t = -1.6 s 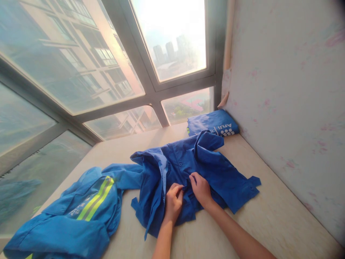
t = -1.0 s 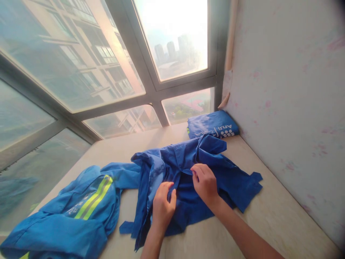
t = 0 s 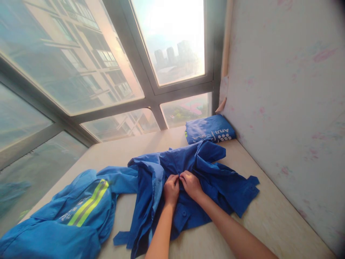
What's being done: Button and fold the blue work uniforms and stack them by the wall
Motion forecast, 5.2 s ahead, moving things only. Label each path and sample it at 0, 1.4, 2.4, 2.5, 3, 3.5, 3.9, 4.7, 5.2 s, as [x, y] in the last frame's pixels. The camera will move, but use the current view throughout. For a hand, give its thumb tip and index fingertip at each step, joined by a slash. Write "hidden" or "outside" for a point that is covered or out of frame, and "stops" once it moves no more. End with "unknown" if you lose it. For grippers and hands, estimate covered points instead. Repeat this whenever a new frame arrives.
blue work jacket with reflective stripes: [187, 187] [187, 188] [188, 189] [188, 189] [188, 191] [189, 196] [190, 200] [192, 206] [193, 208]
left hand: [177, 179]/[182, 177] [177, 179]/[180, 178] [178, 179]/[182, 178] [178, 179]/[182, 178] [178, 180]/[182, 178] [166, 200]/[171, 200] [175, 180]/[178, 173] [181, 178]/[181, 177] [180, 180]/[184, 179]
right hand: [182, 177]/[180, 179] [183, 180]/[180, 177] [184, 178]/[181, 179] [184, 178]/[181, 178] [186, 176]/[183, 174] [201, 169]/[196, 163] [180, 163]/[176, 160] [184, 174]/[182, 175] [185, 177]/[183, 178]

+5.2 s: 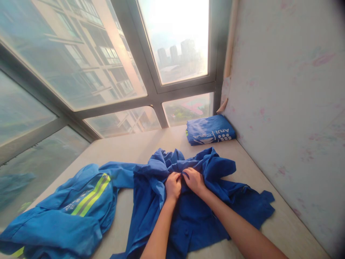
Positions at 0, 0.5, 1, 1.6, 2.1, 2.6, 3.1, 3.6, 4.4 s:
blue work jacket with reflective stripes: [191, 203] [190, 203] [190, 206] [189, 210] [191, 219] [190, 215] stops
left hand: [180, 177]/[184, 175] [180, 178]/[184, 177] [166, 179]/[171, 177] [169, 217]/[177, 212] [182, 196]/[186, 192] [172, 190]/[175, 188] [174, 197]/[180, 188] [172, 193]/[177, 192] [174, 194]/[180, 195]
right hand: [184, 174]/[182, 174] [185, 173]/[183, 173] [192, 160]/[189, 161] [215, 186]/[208, 182] [185, 204]/[187, 199] [185, 186]/[185, 191] [183, 194]/[180, 192] [180, 191]/[176, 191] [181, 187]/[178, 190]

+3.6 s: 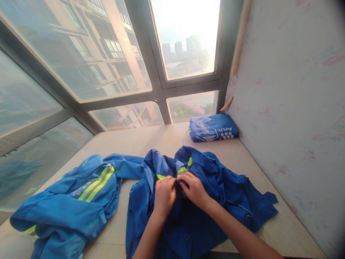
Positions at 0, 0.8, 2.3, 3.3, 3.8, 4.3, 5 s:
blue work jacket with reflective stripes: [190, 207] [189, 207] [192, 202] [173, 192] [134, 181] [98, 171] [98, 171]
left hand: [174, 185]/[179, 184] [176, 185]/[181, 187] [143, 187]/[149, 182] [172, 204]/[160, 189] unknown
right hand: [182, 183]/[177, 183] [182, 180]/[179, 182] [224, 142]/[225, 140] [163, 198]/[159, 199] [212, 177]/[205, 173] [210, 177]/[205, 175] [214, 141]/[211, 134]

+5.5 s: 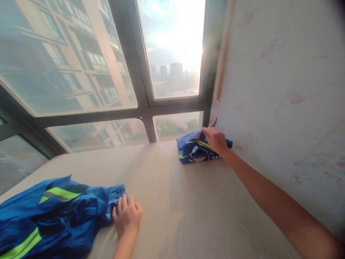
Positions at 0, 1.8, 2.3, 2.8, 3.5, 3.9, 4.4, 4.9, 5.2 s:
blue work jacket with reflective stripes: [202, 142] [202, 226] [180, 229] [166, 230] [191, 223] [191, 221] [175, 225] [161, 224] [171, 219]
right hand: [204, 133]/[202, 130] [214, 169]/[200, 177] unknown

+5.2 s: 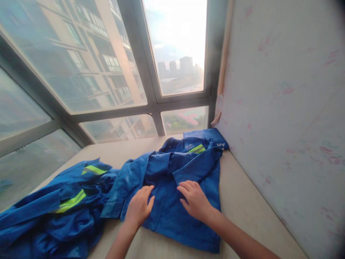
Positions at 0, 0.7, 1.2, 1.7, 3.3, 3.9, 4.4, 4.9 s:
blue work jacket with reflective stripes: [170, 189] [170, 189] [176, 191] [177, 192] [181, 197] [184, 192] [182, 191] [182, 194]
left hand: [152, 197]/[154, 189] [175, 218]/[178, 203] [161, 224]/[166, 213] [162, 229]/[167, 223] unknown
right hand: [183, 198]/[177, 189] [209, 195]/[203, 190] [174, 230]/[170, 225] [173, 230]/[169, 225] [230, 179]/[229, 171] [178, 167]/[178, 168] [184, 158]/[182, 163] [191, 153]/[191, 158]

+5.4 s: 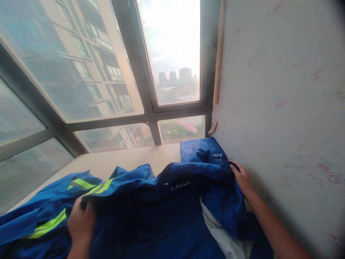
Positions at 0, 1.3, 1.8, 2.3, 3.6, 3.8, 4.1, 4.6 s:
blue work jacket with reflective stripes: [164, 212] hidden [82, 195] stops
folded blue work jacket with white logo: [202, 150] [202, 150] [202, 150] [202, 150] [201, 150] [201, 157] [195, 186] [187, 226]
right hand: [231, 165]/[229, 162] [199, 210]/[193, 207] [200, 212]/[193, 208] [200, 212]/[194, 209] [197, 164]/[199, 159] [200, 173]/[196, 166] [198, 212]/[190, 198] [190, 253]/[182, 231]

